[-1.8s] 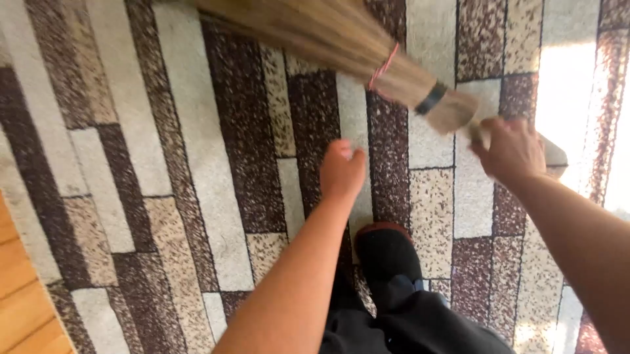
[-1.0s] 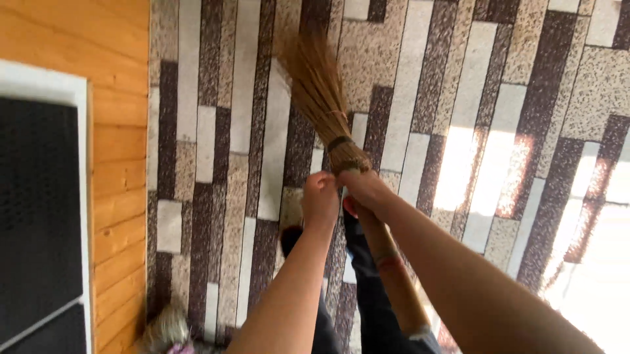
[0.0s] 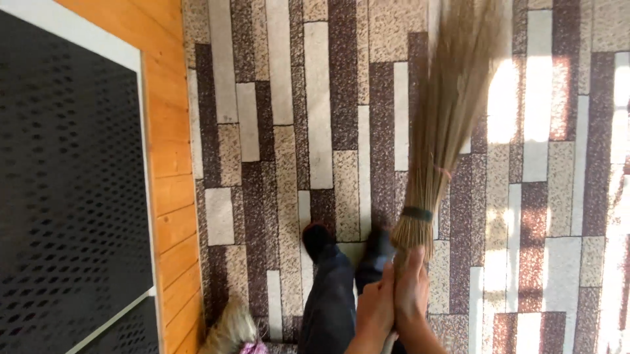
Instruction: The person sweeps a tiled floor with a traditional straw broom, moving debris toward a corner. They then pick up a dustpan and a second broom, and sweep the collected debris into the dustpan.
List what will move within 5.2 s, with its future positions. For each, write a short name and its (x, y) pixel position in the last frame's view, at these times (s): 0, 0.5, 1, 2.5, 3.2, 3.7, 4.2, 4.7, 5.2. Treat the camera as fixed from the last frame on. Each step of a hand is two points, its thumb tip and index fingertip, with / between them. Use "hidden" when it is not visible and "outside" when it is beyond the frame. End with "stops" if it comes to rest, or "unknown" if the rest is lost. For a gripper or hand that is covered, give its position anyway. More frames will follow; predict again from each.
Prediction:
straw broom with wooden handle: (425, 185) (478, 214) (476, 209) (452, 231) (389, 174) (402, 194) (386, 163) (440, 188) (374, 148)
left hand: (391, 262)/(395, 293) (417, 259)/(402, 300) (441, 260)/(418, 286) (391, 262)/(376, 299) (344, 248)/(348, 293) (360, 248)/(361, 286) (358, 247)/(368, 288) (398, 232)/(393, 268) (357, 241)/(369, 276)
right hand: (421, 248)/(400, 256) (467, 238)/(428, 241) (464, 241)/(421, 245) (422, 254)/(397, 255) (375, 224)/(341, 236) (387, 218)/(362, 234) (381, 211)/(356, 225) (419, 212)/(398, 217) (370, 196)/(346, 218)

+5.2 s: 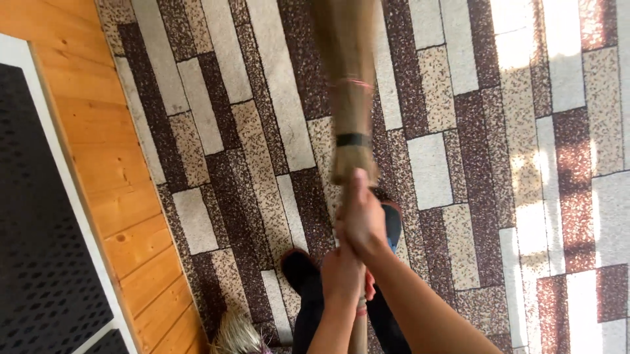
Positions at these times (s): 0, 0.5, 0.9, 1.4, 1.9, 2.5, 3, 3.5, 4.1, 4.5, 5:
straw broom with wooden handle: (351, 106) (485, 144) (318, 70) (532, 125) (332, 59) (508, 101) (376, 69) (502, 82) (486, 28) (536, 61) (447, 21)
left hand: (351, 229)/(373, 272) (426, 195)/(417, 233) (342, 181)/(386, 217) (468, 179)/(449, 216) (346, 169)/(385, 205) (445, 157)/(438, 195) (384, 191)/(407, 211) (450, 141)/(445, 187) (447, 161)/(462, 209) (481, 128)/(475, 173) (447, 149)/(461, 168)
right hand: (354, 170)/(334, 202) (459, 171)/(431, 187) (341, 120)/(328, 163) (512, 163)/(465, 173) (352, 106)/(336, 148) (463, 139)/(449, 143) (395, 131)/(373, 161) (470, 132)/(453, 145) (487, 95)/(438, 136) (497, 101)/(462, 129) (466, 90)/(437, 127)

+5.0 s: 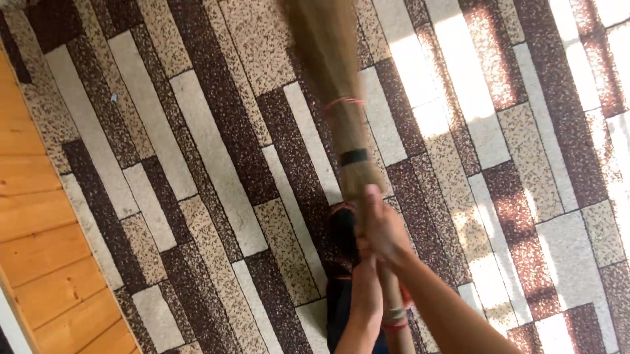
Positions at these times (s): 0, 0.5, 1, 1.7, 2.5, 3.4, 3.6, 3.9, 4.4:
straw broom with wooden handle: (348, 123) (483, 109) (306, 78) (361, 37) (526, 17) outside outside outside (365, 42)
left hand: (370, 240)/(388, 254) (430, 172)/(424, 203) (353, 183)/(377, 191) (370, 128)/(397, 152) (465, 81)/(459, 122) (501, 70)/(518, 115) (546, 12)/(517, 73) (433, 26)/(450, 64) (392, 159)/(386, 164)
right hand: (373, 187)/(357, 219) (459, 143)/(421, 164) (340, 127)/(339, 153) (350, 91)/(352, 101) (495, 67)/(469, 91) (522, 53)/(494, 87) (594, 6)/(543, 34) outside/(434, 21) (391, 81)/(384, 114)

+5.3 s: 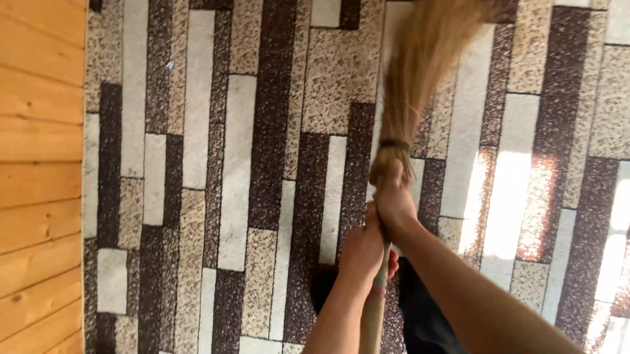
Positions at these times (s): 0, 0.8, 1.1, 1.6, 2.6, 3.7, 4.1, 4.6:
straw broom with wooden handle: (400, 126) (348, 159) (430, 171) (393, 162) (360, 160) (288, 313) (273, 275) (271, 332)
left hand: (372, 206)/(395, 256) (386, 253)/(407, 302) (390, 257)/(410, 312) (386, 279)/(414, 326) (375, 290)/(420, 327) (291, 288)/(308, 286) (275, 263)/(282, 277) (276, 310)/(292, 306)
right hand: (398, 163)/(395, 178) (414, 214)/(383, 243) (428, 222)/(391, 247) (404, 228)/(371, 265) (397, 228)/(396, 264) (365, 269)/(346, 262) (383, 252)/(355, 233) (343, 287)/(329, 284)

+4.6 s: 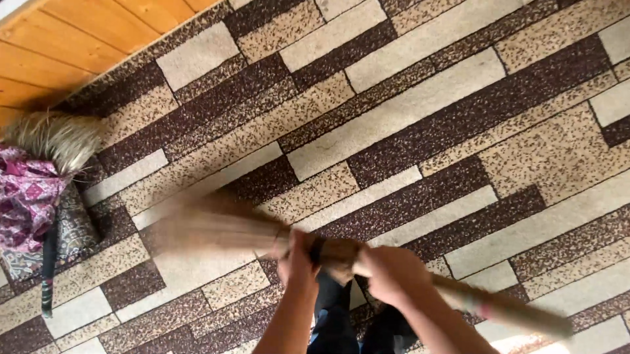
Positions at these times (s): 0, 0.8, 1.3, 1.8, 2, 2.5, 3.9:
straw broom with wooden handle: (281, 240) (279, 197) (342, 207) (287, 156) (384, 168) (291, 214) (476, 220)
left hand: (301, 231)/(309, 241) (305, 188)/(296, 202) (377, 217)/(340, 227) (317, 161)/(271, 176) (405, 194)/(368, 175) (333, 201)/(311, 205) (541, 218)/(481, 226)
right hand: (380, 283)/(365, 265) (360, 265)/(351, 241) (405, 312)/(410, 278) (340, 255)/(334, 234) (381, 288)/(395, 302) (373, 275)/(366, 250) (591, 333)/(581, 294)

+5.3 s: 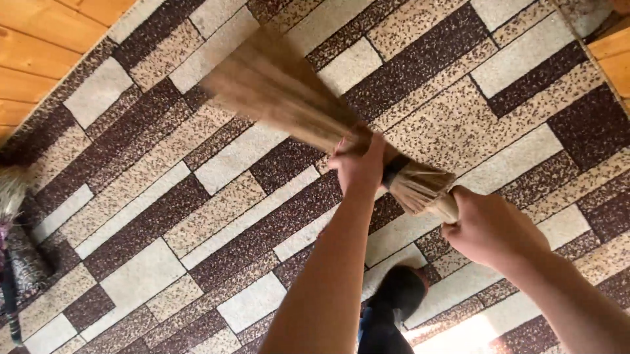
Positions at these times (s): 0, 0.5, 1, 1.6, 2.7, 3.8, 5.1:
straw broom with wooden handle: (349, 140) (299, 264) (355, 161) (268, 180) (273, 116) (362, 162) (306, 136)
left hand: (382, 143)/(351, 161) (351, 246)/(329, 246) (385, 176)/(350, 180) (301, 181)/(266, 202) (312, 135)/(272, 126) (394, 183)/(340, 167) (347, 154)/(302, 149)
right hand: (450, 238)/(447, 211) (428, 269)/(423, 249) (408, 289)/(417, 276) (339, 262)/(345, 249) (308, 221)/(323, 225) (421, 286)/(430, 283) (373, 246)/(377, 246)

